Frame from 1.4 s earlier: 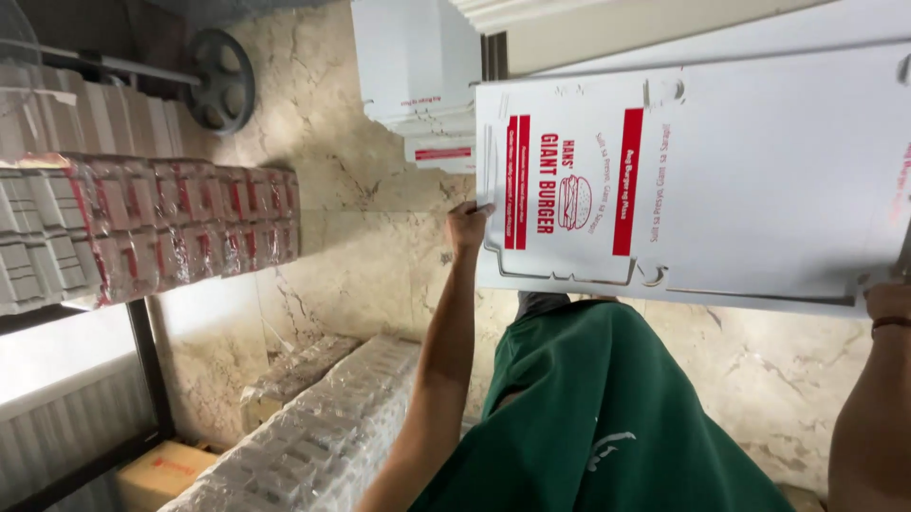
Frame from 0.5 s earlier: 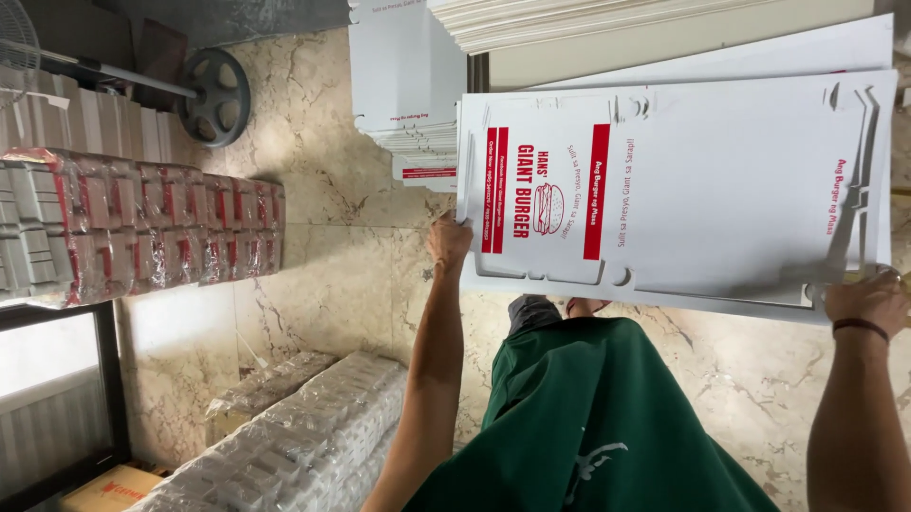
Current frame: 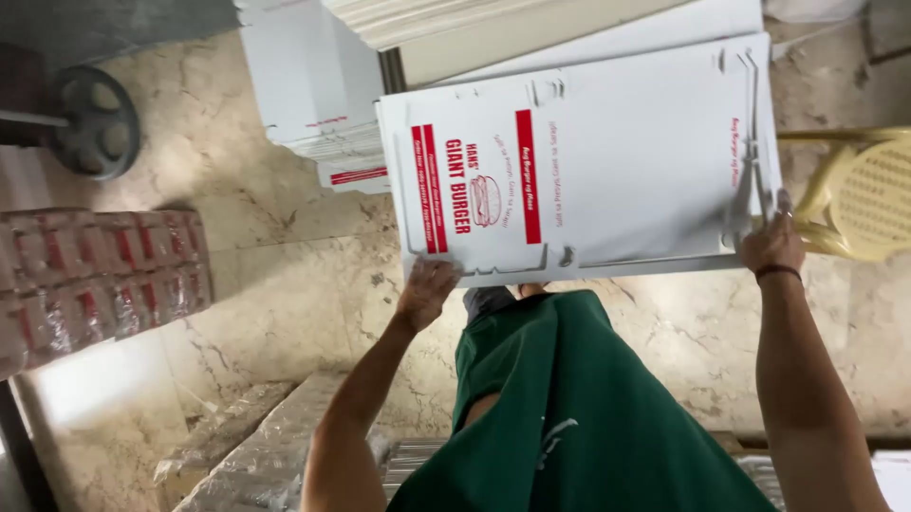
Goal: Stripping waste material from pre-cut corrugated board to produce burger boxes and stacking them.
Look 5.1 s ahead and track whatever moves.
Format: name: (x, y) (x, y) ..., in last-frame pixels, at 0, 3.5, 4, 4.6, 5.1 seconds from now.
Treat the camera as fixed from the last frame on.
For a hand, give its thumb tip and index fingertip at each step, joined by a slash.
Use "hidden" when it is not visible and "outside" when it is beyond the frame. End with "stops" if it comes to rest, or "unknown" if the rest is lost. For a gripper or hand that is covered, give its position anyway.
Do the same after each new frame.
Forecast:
white cardboard waste frame: (581, 171) (667, 180) (622, 17) outside outside
left hand: (440, 287)/(462, 273) (338, 189)/(351, 218) unknown

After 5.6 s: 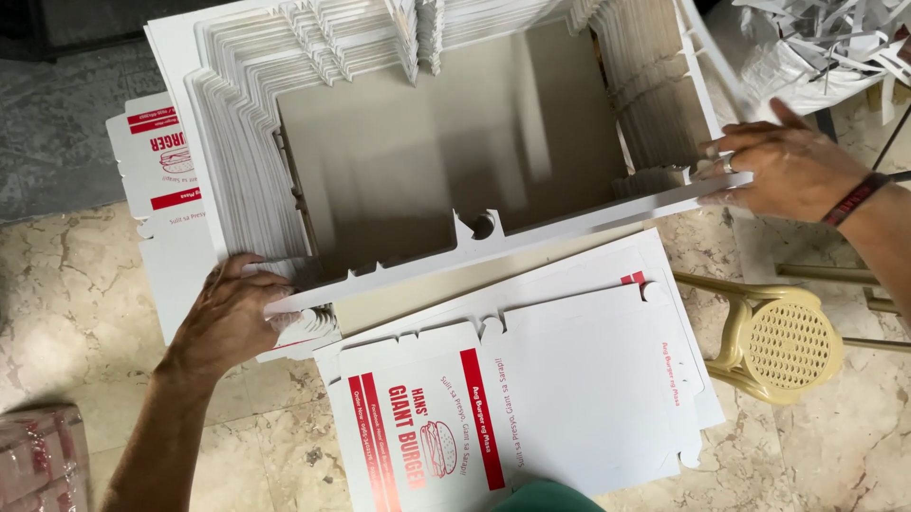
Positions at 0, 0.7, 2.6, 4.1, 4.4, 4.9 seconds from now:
printed burger box blanks: (515, 405) (515, 405) (523, 395) outside (108, 441) (191, 224)
white cardboard waste frame: (448, 128) (443, 122) (356, 198) stops
left hand: (298, 321)/(292, 294) (301, 322)/(295, 293) (345, 468)/(304, 456) outside/(199, 495) outside outside
right hand: (712, 210)/(713, 183) (699, 195)/(685, 185) (664, 369)/(701, 345) outside outside (258, 333)/(267, 324)

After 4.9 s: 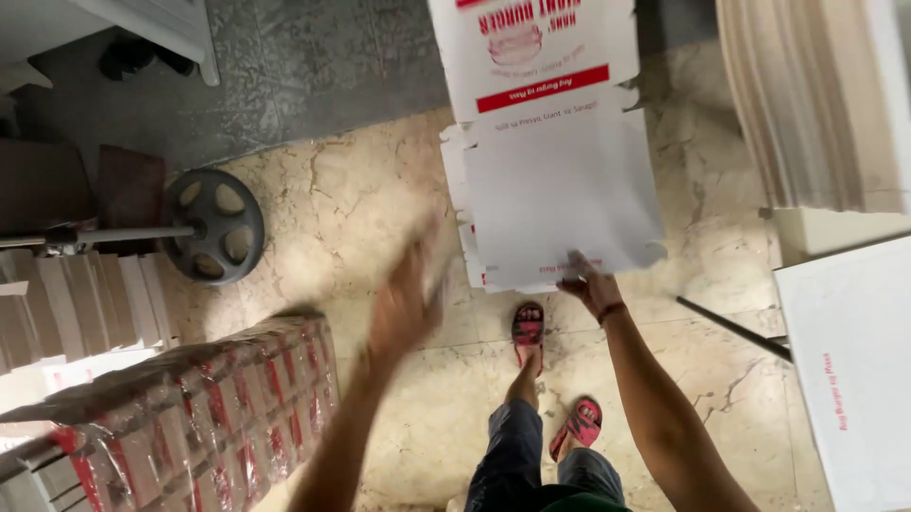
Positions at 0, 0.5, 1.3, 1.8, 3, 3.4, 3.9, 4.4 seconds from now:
printed burger box blanks: (548, 128) (699, 237) stops
printed pre-cut burger box sheets: (861, 370) (861, 370) outside outside outside outside outside outside
white cardboard waste frame: (861, 370) (861, 370) outside outside outside outside outside outside
left hand: (446, 278)/(438, 235) (431, 502)/(414, 469) (841, 472)/(821, 454) (774, 421)/(728, 394) outside outside outside outside
right hand: (578, 258)/(577, 250) (566, 287)/(573, 298) outside outside outside outside outside outside

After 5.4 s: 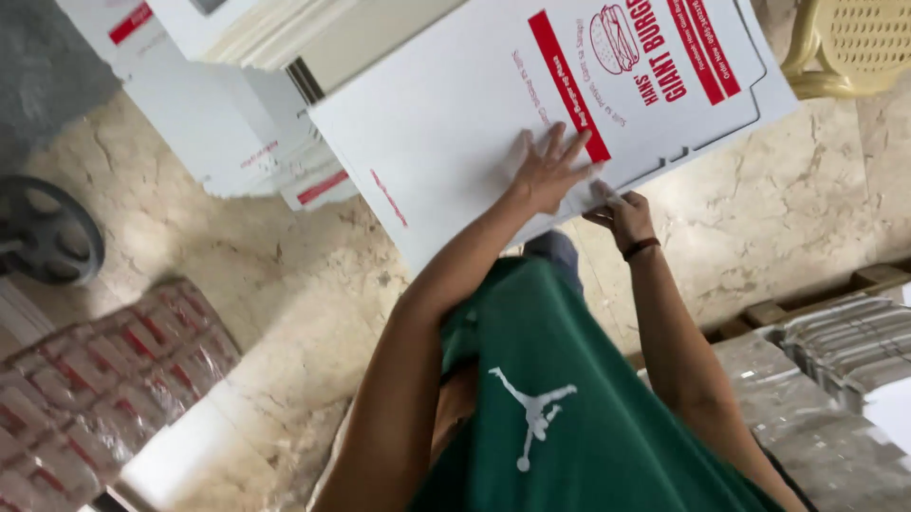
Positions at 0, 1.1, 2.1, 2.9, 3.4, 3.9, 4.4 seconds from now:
printed pre-cut burger box sheets: (548, 100) (538, 92) (541, 129) (473, 180) (480, 176) (495, 167) (512, 158)
white cardboard waste frame: (548, 100) (537, 93) (540, 129) (475, 179) (482, 175) (496, 167) (510, 171)
left hand: (547, 204)/(594, 176) (569, 170)/(601, 126) (448, 250)/(473, 189) (419, 232)/(466, 194) (423, 229)/(472, 191) (424, 227)/(463, 169) (418, 224)/(458, 162)
right hand: (599, 191)/(601, 200) (593, 182)/(600, 189) (580, 203)/(563, 220) (444, 268)/(459, 293) (446, 272)/(461, 296) (443, 274)/(432, 294) (429, 296)/(425, 303)

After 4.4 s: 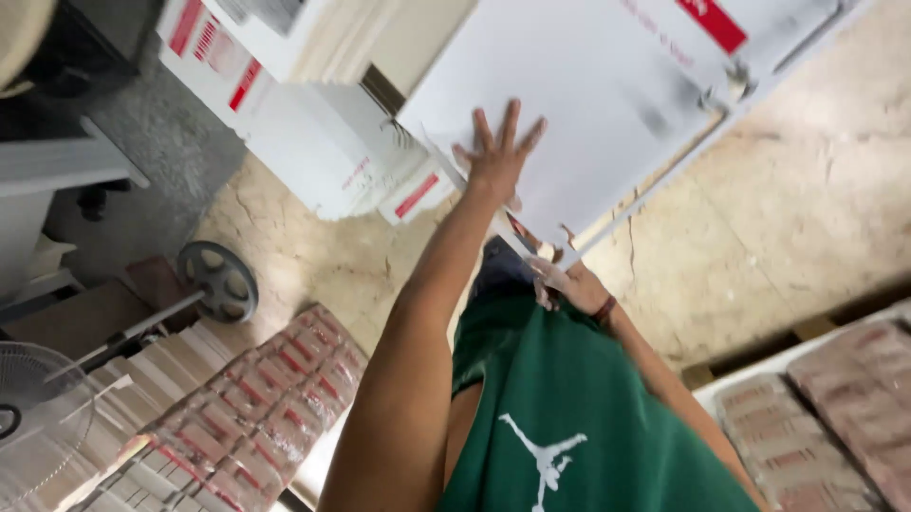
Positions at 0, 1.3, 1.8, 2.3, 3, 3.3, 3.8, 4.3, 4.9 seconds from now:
printed pre-cut burger box sheets: (605, 92) (645, 138) (641, 132) (583, 74) (567, 68) (598, 39) (627, 34) (643, 23) (642, 60)
white cardboard waste frame: (605, 107) (645, 138) (641, 132) (583, 74) (564, 74) (596, 42) (624, 37) (648, 19) (640, 62)
left hand: (512, 196)/(543, 118) (760, 297)/(767, 285) (646, 261)/(657, 258) (558, 263)/(562, 257) outside outside outside (804, 13)/outside (663, 133)/(656, 55)
right hand: (538, 267)/(535, 276) outside (868, 224)/(868, 208) outside outside outside outside outside (680, 169)/(676, 132)

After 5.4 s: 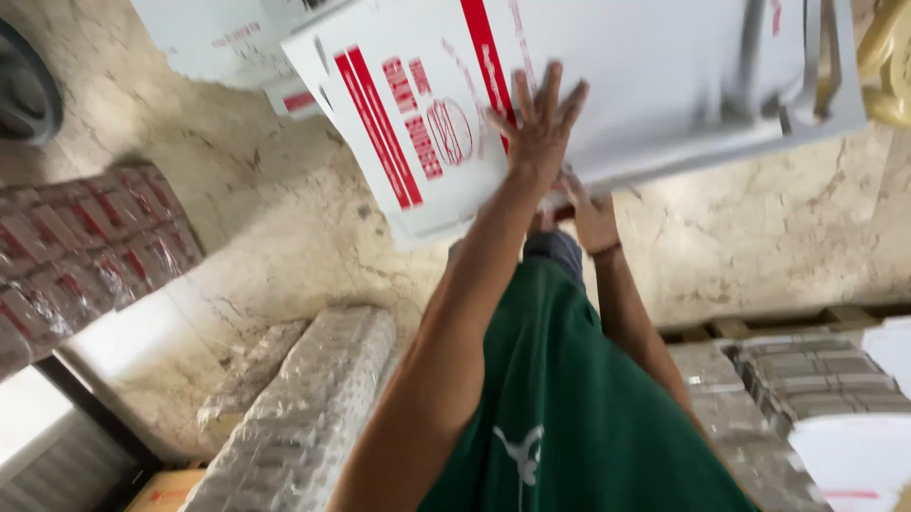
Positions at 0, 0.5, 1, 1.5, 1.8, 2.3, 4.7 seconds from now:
printed pre-cut burger box sheets: (569, 85) (569, 96) (557, 81) (527, 81) (527, 85) (544, 78) (582, 109)
white cardboard waste frame: (569, 85) (573, 92) (567, 82) (532, 82) (528, 87) (539, 78) (644, 176)
left hand: (542, 158)/(583, 93) (511, 155)/(495, 102) (371, 159)/(397, 149) (379, 203)/(380, 193) (386, 209)/(379, 211) (389, 205)/(389, 215) (152, 280)/(182, 340)
right hand: (565, 183)/(547, 197) (571, 187)/(560, 183) (595, 179)/(576, 186) (646, 217)/(645, 211) (782, 80)/(814, 64) (761, 113)/(779, 83) unknown

